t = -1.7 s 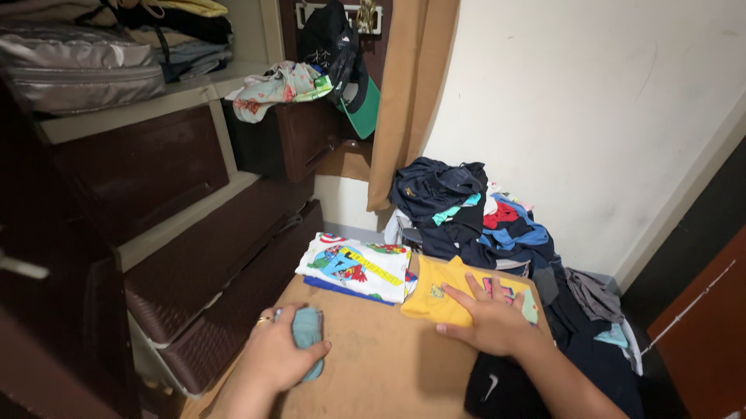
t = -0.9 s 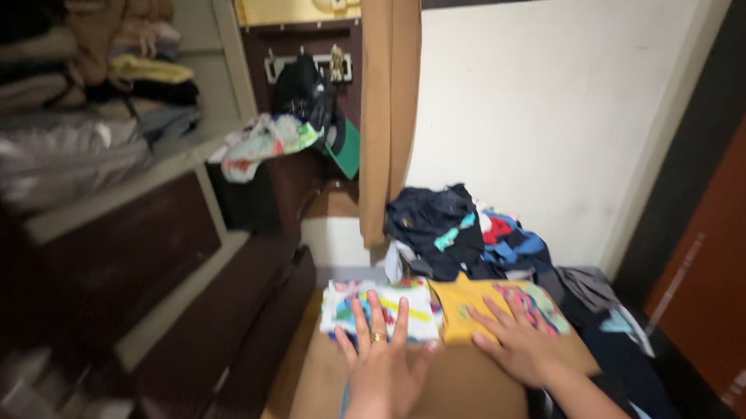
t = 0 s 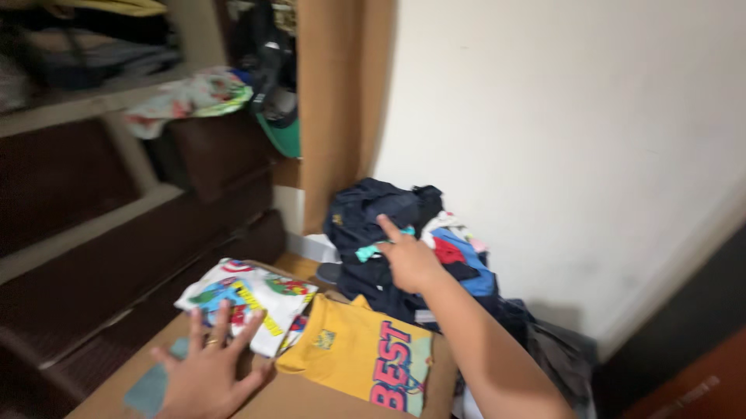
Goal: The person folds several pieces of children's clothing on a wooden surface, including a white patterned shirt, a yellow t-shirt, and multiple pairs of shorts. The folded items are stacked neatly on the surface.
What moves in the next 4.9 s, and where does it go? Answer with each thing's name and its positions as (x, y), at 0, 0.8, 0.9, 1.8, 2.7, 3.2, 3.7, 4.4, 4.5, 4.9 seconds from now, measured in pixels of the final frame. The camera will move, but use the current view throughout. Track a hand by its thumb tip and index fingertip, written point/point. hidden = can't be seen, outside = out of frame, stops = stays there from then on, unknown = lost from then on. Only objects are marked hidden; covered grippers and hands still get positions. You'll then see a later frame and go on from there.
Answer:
navy blue shorts: (375, 209) (378, 213) (373, 209) (467, 301) (359, 314) (324, 316) (345, 396) (355, 387) (357, 384) (351, 400)
left hand: (266, 371)/(253, 320) (280, 370)/(266, 319) (287, 364)/(276, 313) (347, 226)/(386, 116) (329, 234)/(339, 181) (263, 372)/(298, 345) outside (280, 368)/(307, 390) (282, 377)/(298, 384) (306, 416)/(317, 397)
right hand: (402, 269)/(381, 250) (406, 225)/(413, 215) (406, 199)/(413, 207) (528, 126)/(555, 127) (390, 211)/(406, 127) (412, 401)/(397, 331) outside outside/(405, 405) outside/(410, 401) outside/(423, 403)

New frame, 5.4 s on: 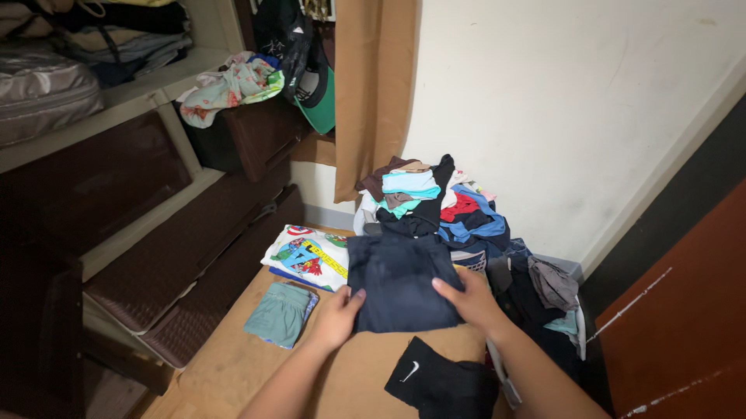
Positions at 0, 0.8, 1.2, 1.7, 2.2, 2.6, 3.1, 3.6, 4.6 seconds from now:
folded teal underwear: (281, 314) (281, 314) (288, 310) (222, 290) (245, 273) (362, 337) (352, 327) (349, 338) (349, 338)
navy blue shorts: (400, 283) (391, 299) (365, 302) (294, 295) (265, 344) (255, 325) stops
black underwear: (429, 205) (429, 205) (429, 205) (429, 205) (429, 205) (429, 205) (437, 196) (442, 202) (466, 223)
left hand: (361, 297)/(360, 292) (370, 294)/(365, 292) (275, 289)/(259, 278) (219, 294)/(207, 285) (238, 273)/(234, 264) (353, 330)/(346, 320) (372, 334)/(354, 301) (377, 339)/(353, 303) (368, 202)/(371, 179)
right hand: (440, 292)/(442, 288) (419, 302)/(425, 268) (409, 314)/(404, 285) (351, 297)/(340, 259) (308, 353)/(308, 316) (437, 288)/(431, 277) (431, 223)/(424, 204) (462, 203)/(464, 199) (477, 135)/(469, 139)

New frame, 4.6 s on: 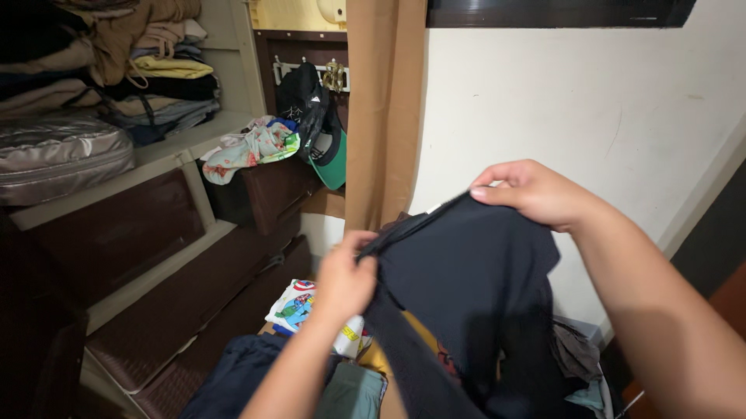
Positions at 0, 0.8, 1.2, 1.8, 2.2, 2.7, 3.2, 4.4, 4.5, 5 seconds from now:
black underwear: (466, 279) (423, 285) (408, 265) (381, 276) (430, 271) (427, 322) (397, 295) (408, 339) (408, 337) (402, 320)
left hand: (371, 254)/(374, 232) (317, 286)/(316, 282) (296, 270)/(318, 277) (309, 342)/(312, 259) (369, 348)/(348, 336) (312, 309)/(309, 302) (250, 338)/(262, 314) (412, 319)/(403, 300) (414, 329)/(402, 307) (398, 285)/(403, 263)
right hand: (476, 193)/(468, 196) (523, 186)/(486, 196) (520, 185)/(514, 199) (493, 286)/(468, 252) (517, 228)/(500, 216) (533, 227)/(542, 232) (563, 310)/(555, 293) (437, 361)/(446, 348) (421, 378)/(428, 355) (462, 312)/(457, 302)

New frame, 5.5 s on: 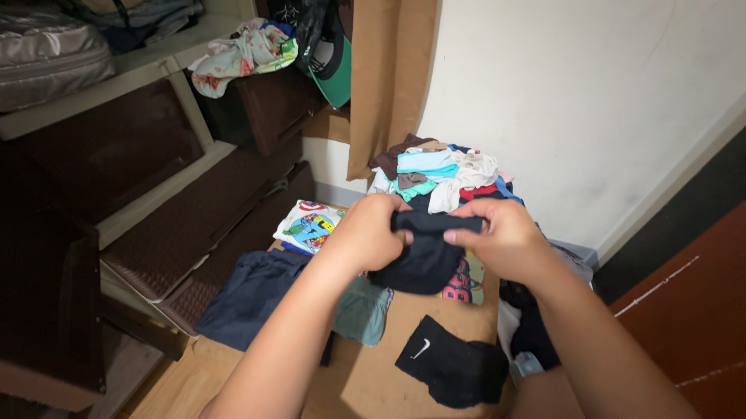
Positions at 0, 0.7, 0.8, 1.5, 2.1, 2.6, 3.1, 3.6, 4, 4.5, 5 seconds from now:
black underwear: (422, 250) (419, 243) (419, 258) (427, 314) (456, 355) (431, 338) (438, 353) (425, 337) (252, 381) outside outside
black Nike sock: (452, 364) (478, 322) (482, 337) (446, 283) (446, 283) (446, 283) (446, 283) (446, 283) (446, 283) (446, 283) hidden
left hand: (409, 238)/(405, 209) (402, 211)/(392, 209) (401, 224)/(389, 223) (418, 275)/(414, 259) (419, 418)/(422, 407) (399, 346)/(371, 324) (415, 357)/(392, 342) (407, 333)/(371, 296) (224, 369)/(247, 346) outside outside
right hand: (450, 238)/(451, 216) (475, 295)/(465, 284) (482, 339)/(479, 313) (471, 305)/(439, 246) (495, 387)/(492, 381) (452, 333)/(449, 334) (460, 350)/(468, 310) (420, 326)/(415, 307) (274, 335)/(268, 319) (180, 400)/(180, 392) (177, 409)/(182, 405)

